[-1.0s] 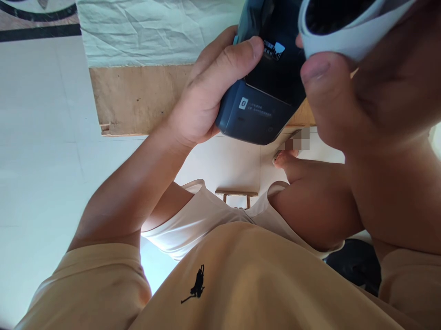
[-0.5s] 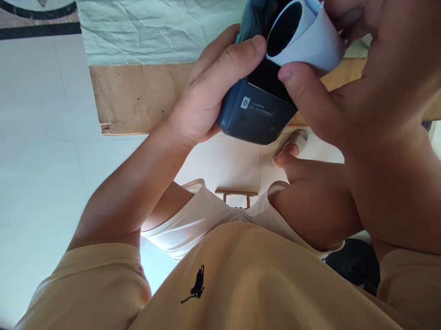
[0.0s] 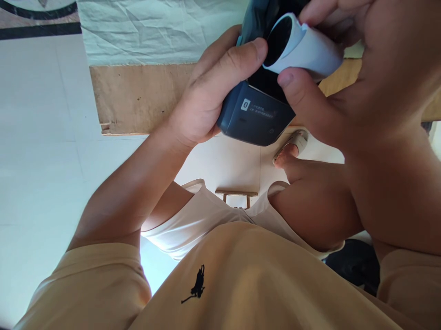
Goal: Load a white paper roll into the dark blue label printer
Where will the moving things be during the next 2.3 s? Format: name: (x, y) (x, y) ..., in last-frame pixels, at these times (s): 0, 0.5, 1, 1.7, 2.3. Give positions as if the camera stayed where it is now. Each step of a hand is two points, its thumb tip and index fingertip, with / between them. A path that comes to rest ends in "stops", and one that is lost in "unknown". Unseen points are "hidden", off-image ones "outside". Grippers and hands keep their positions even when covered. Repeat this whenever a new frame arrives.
white paper roll: (303, 48) (303, 48) (304, 48) (302, 51) (298, 57)
right hand: (308, 75)/(297, 12) (311, 77)/(300, 14) (302, 81)/(295, 20) (309, 80)/(296, 14) (300, 84)/(291, 22)

